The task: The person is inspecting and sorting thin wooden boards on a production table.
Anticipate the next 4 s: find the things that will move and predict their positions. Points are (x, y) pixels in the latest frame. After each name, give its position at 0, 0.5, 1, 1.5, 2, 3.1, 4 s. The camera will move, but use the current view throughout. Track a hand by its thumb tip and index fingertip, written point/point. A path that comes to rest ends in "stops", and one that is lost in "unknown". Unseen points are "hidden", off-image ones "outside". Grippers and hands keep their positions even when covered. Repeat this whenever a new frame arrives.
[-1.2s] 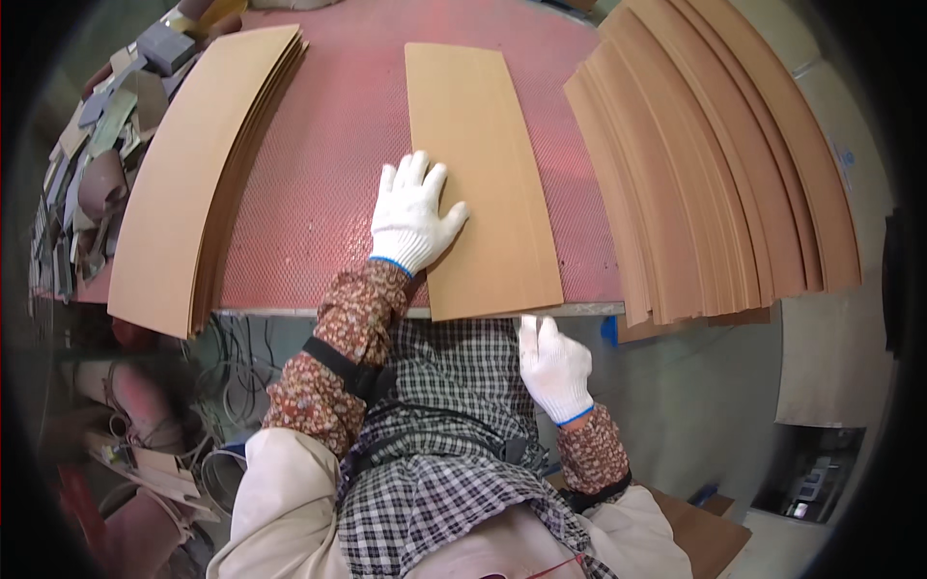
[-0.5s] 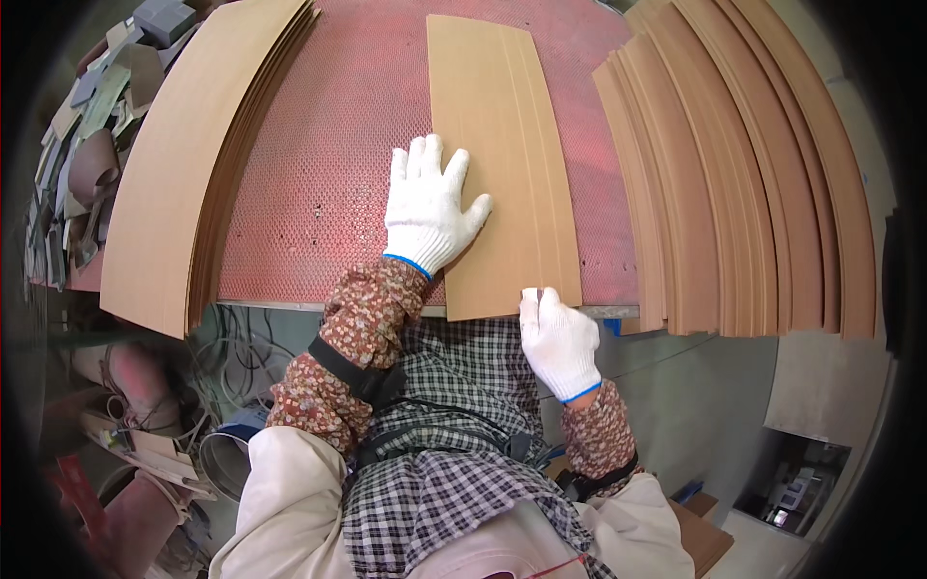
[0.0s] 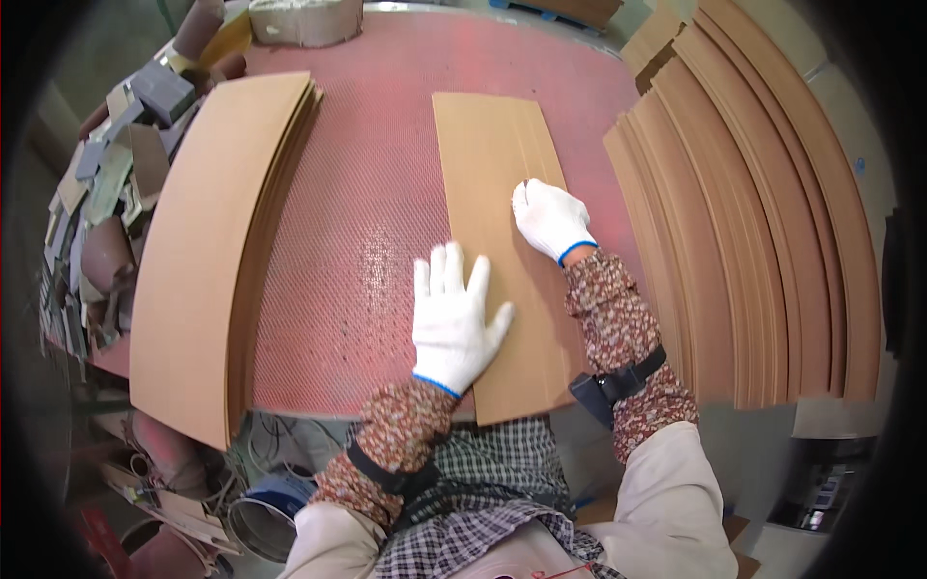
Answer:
small folded sandpaper piece: (526, 185) (529, 211) (532, 237) (535, 264) (552, 405) (524, 343) (483, 115)
left hand: (501, 310)/(478, 262) (508, 348)/(485, 297) (504, 343)/(482, 293) (501, 323)/(477, 279) (491, 312)/(467, 272) (484, 310)/(472, 275) (499, 363)/(489, 321)
right hand: (518, 192)/(525, 202) (498, 118)/(501, 123) (497, 125)/(501, 129) (529, 270)/(541, 280) (539, 413)/(554, 420) (516, 347)/(531, 357) (479, 124)/(487, 131)

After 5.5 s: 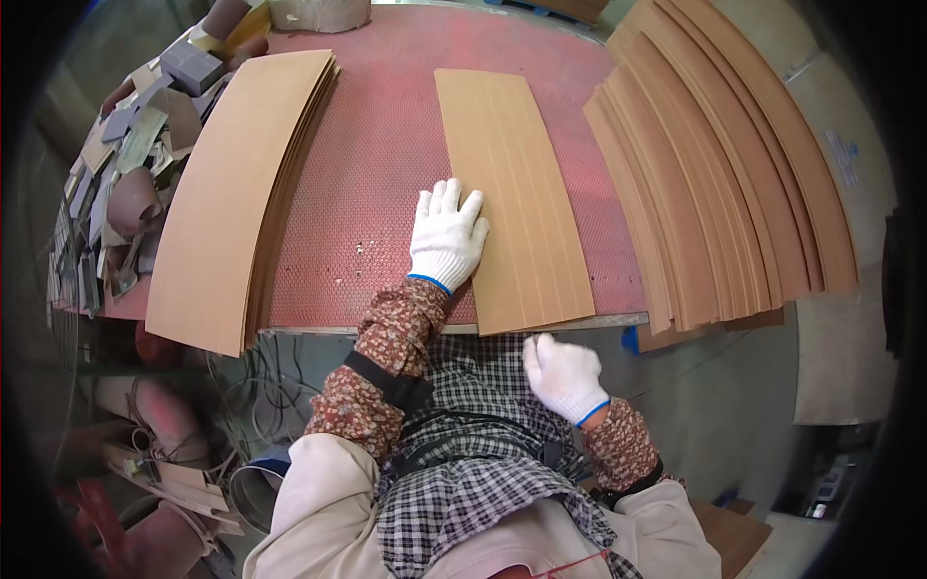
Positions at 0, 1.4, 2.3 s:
left hand: (482, 220)/(474, 192) (491, 247)/(480, 205) (489, 237)/(481, 201)
right hand: (525, 345)/(542, 356) (479, 87)/(488, 96) (480, 95)/(491, 107)

